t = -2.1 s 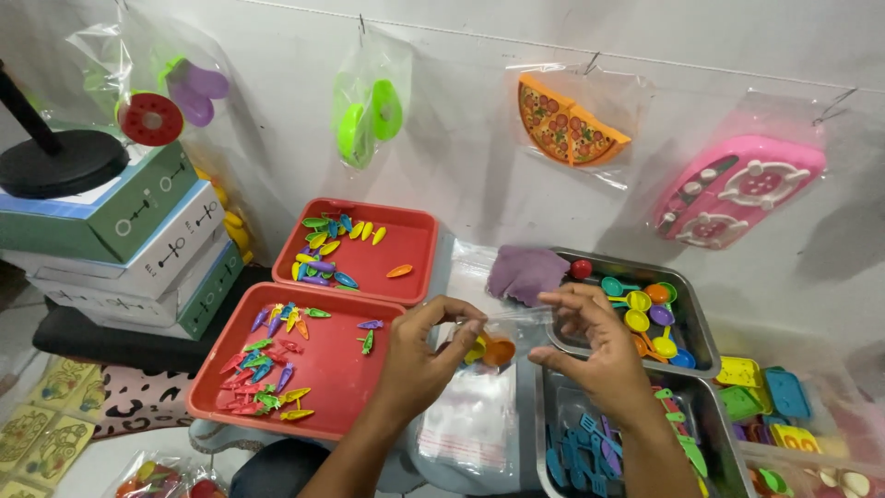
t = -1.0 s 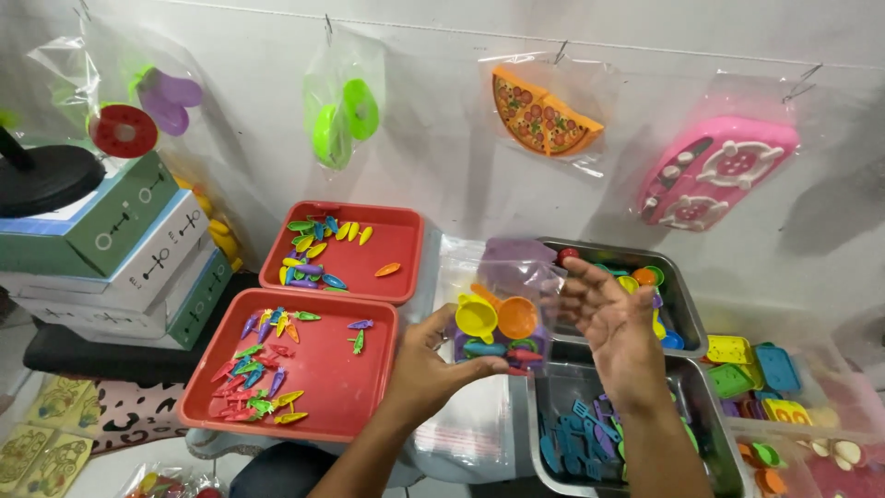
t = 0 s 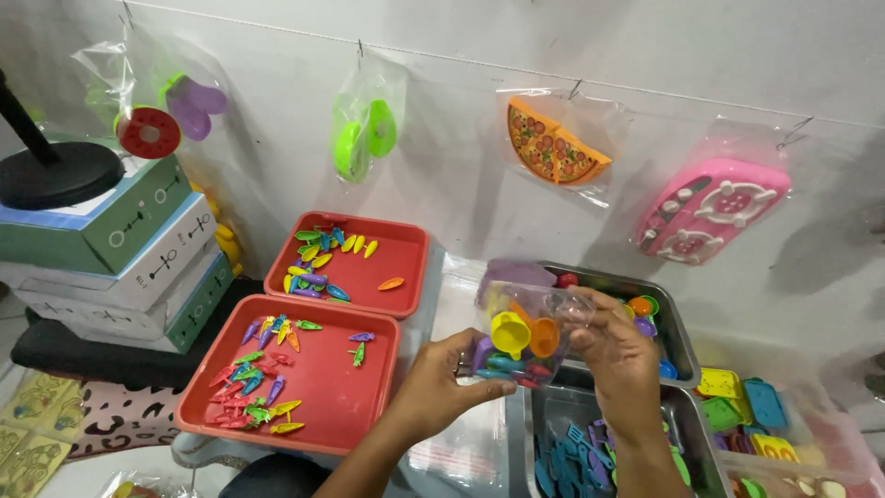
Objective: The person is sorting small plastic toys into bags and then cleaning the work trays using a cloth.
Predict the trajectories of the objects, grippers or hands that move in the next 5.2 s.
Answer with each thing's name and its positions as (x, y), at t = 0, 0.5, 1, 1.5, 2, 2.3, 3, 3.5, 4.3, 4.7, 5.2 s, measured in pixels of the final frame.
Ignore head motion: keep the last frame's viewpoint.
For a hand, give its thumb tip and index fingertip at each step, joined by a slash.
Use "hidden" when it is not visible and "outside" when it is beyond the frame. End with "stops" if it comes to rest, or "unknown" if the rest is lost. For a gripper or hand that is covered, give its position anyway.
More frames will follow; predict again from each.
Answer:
clear bag of toy kitchenware: (523, 336) (534, 356) (534, 391) (555, 422) (509, 468) (235, 492) outside outside outside outside hidden
left hand: (511, 392)/(499, 362) (515, 400)/(501, 374) (505, 430)/(506, 406) (518, 457)/(536, 423) outside/(486, 484) outside/(251, 491) outside outside outside outside (456, 398)/(457, 363)
right hand: (574, 333)/(563, 321) (604, 321)/(592, 326) (558, 356)/(555, 352) (561, 358)/(559, 359) (585, 358)/(571, 362) (490, 443)/(488, 440) outside outside outside outside/(344, 455) (606, 423)/(645, 384)

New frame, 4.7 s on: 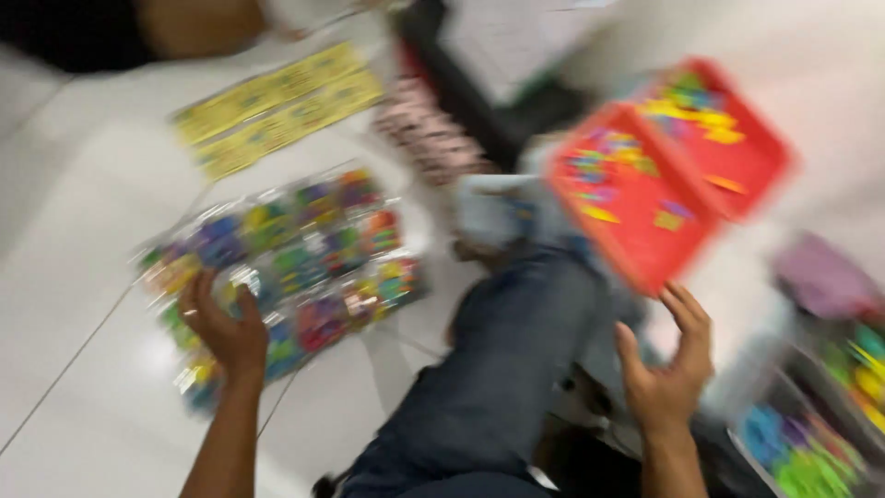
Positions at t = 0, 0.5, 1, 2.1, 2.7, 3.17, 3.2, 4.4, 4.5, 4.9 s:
green toy stove: (815, 473) (815, 473) (815, 473) outside (770, 288) (734, 288) (743, 285) outside stops
purple cloth: (827, 277) (827, 277) (827, 277) (827, 277) (827, 277) (816, 237) (827, 233) (830, 314) (830, 310) (839, 286)
left hand: (244, 293)/(216, 271) (848, 331)/outside (776, 338)/(801, 328) (824, 319)/(858, 303) (847, 329)/(850, 294) (759, 284)/(775, 258) (766, 283)/(784, 256) outside outside outside/(878, 282)
right hand: (621, 328)/(664, 296) outside outside outside outside (858, 273)/(878, 250) (868, 267)/(884, 249) outside outside outside

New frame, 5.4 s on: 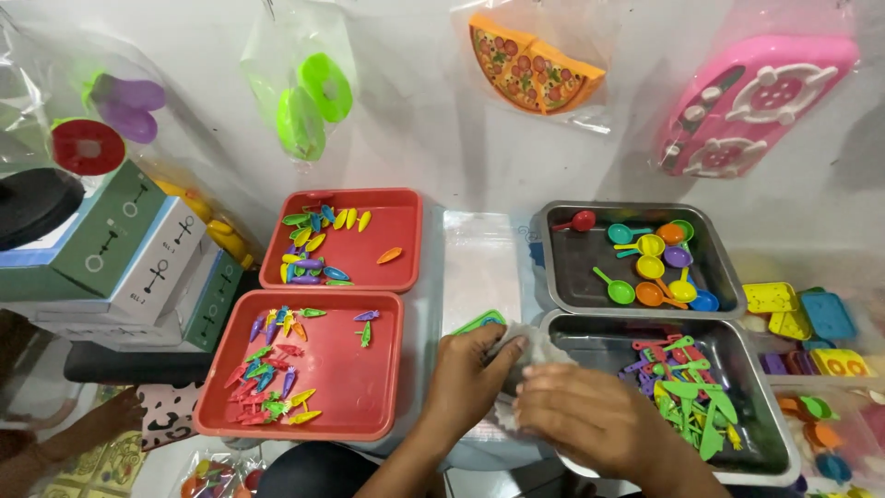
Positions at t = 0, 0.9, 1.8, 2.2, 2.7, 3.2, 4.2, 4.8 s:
green toy stove: (480, 326) (480, 326) hidden hidden hidden (486, 329) (492, 369) (498, 316)
purple cloth: (527, 368) (544, 390) (518, 365) (508, 360) (510, 358) (533, 371) (505, 324) (509, 344)
left hand: (519, 347)/(509, 353) (555, 392)/(551, 374) (494, 337)/(495, 338) (476, 331)/(471, 318) (486, 327)/(484, 319) (498, 328)/(502, 332) (506, 369)/(489, 345) (476, 323)/(515, 303)
right hand: (523, 428)/(525, 416) (544, 355)/(549, 338) (547, 347)/(537, 347) (510, 383)/(506, 373) (519, 404)/(511, 362) (555, 367)/(548, 345) (532, 390)/(493, 330) (524, 386)/(501, 349)

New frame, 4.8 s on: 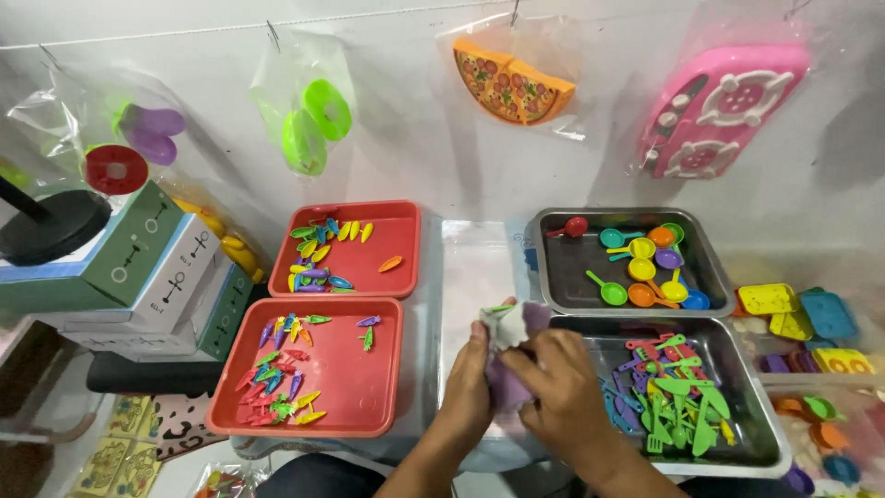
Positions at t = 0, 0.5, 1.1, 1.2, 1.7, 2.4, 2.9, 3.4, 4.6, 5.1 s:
green toy stove: (495, 318) (496, 360) (494, 372) (493, 374) (493, 362) (489, 350) (492, 356) (486, 343) (492, 320) (479, 324)
purple cloth: (514, 349) (529, 340) (512, 342) (518, 344) (526, 352) (537, 350) (521, 348) (516, 351) (514, 364) (510, 369)
left hand: (477, 326)/(517, 307) (475, 328)/(519, 337) (480, 332)/(505, 369) (476, 327)/(501, 371) (479, 336)/(502, 365) (470, 329)/(501, 309) (475, 327)/(499, 369) (465, 326)/(489, 333) (476, 324)/(524, 313) (450, 309)/(494, 295)
right hand: (527, 388)/(503, 352) (519, 370)/(521, 326) (523, 382)/(502, 338) (528, 370)/(496, 335) (536, 381)/(506, 336) (539, 351)/(533, 337) (538, 380)/(518, 327) (538, 385)/(505, 335) (530, 396)/(497, 359) (536, 404)/(498, 360)

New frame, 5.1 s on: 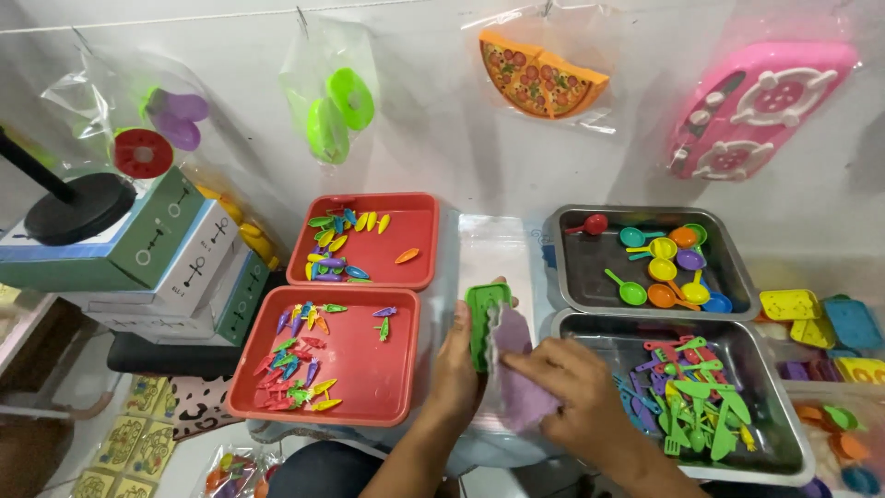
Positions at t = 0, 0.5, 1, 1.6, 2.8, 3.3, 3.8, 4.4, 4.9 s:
green toy stove: (485, 322) (484, 331) (491, 329) (497, 326) (485, 332) (496, 313) (496, 340) (497, 371) (499, 356)
purple cloth: (517, 368) (511, 366) (573, 335) (521, 362) (608, 287) (526, 348) (589, 306) (524, 346) (578, 308)
left hand: (457, 306)/(501, 293) (451, 313)/(502, 299) (456, 305)/(503, 292) (473, 313)/(516, 292) (459, 305)/(498, 308) (482, 332)/(504, 320) (470, 313)/(509, 315) (483, 337)/(502, 323) (515, 338)/(496, 333)
right hand: (542, 404)/(505, 358) (530, 400)/(495, 361) (581, 365)/(555, 315) (536, 397)/(509, 353) (625, 293)/(619, 278) (527, 376)/(536, 343) (595, 320)/(604, 299) (537, 384)/(528, 346) (591, 324)/(590, 311)

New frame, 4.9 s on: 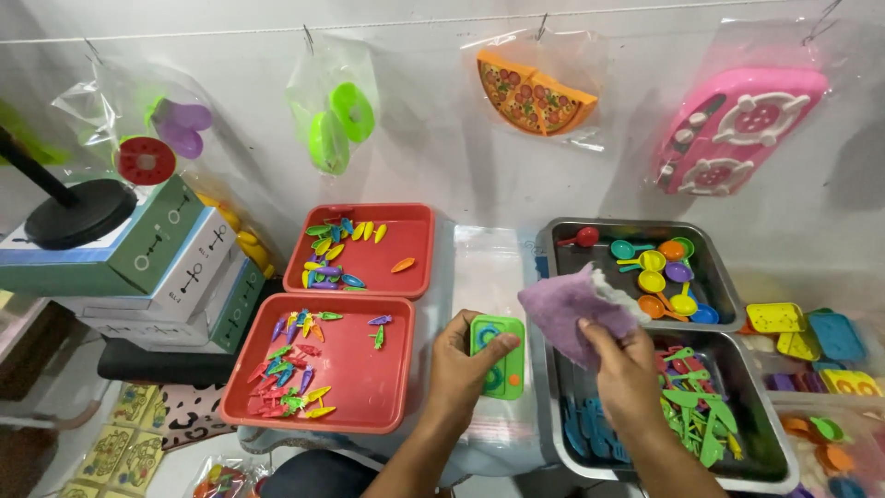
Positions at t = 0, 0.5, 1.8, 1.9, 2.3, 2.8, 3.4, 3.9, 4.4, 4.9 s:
green toy stove: (498, 357) (475, 335) (503, 359) (507, 380) (462, 315) (481, 351) (497, 301) (497, 304) (485, 305) (473, 306)
purple cloth: (577, 311) (506, 337) (522, 331) (518, 336) (477, 367) (510, 337) (510, 343) (512, 352) (528, 328) (490, 367)
left hand: (514, 340)/(495, 334) (458, 314)/(490, 281) (478, 321)/(512, 344) (482, 334)/(504, 331) (418, 302)/(481, 282) (456, 314)/(517, 299) (457, 309)/(507, 279) (459, 308)/(507, 275) (483, 327)/(537, 312) (429, 294)/(473, 258)
right hand: (589, 327)/(589, 314) (504, 393)/(492, 335) (528, 375)/(509, 322) (524, 384)/(503, 332) (481, 423)/(460, 375) (520, 398)/(497, 332) (510, 403)/(493, 338) (514, 406)/(492, 345) (514, 383)/(506, 315) (475, 421)/(461, 366)

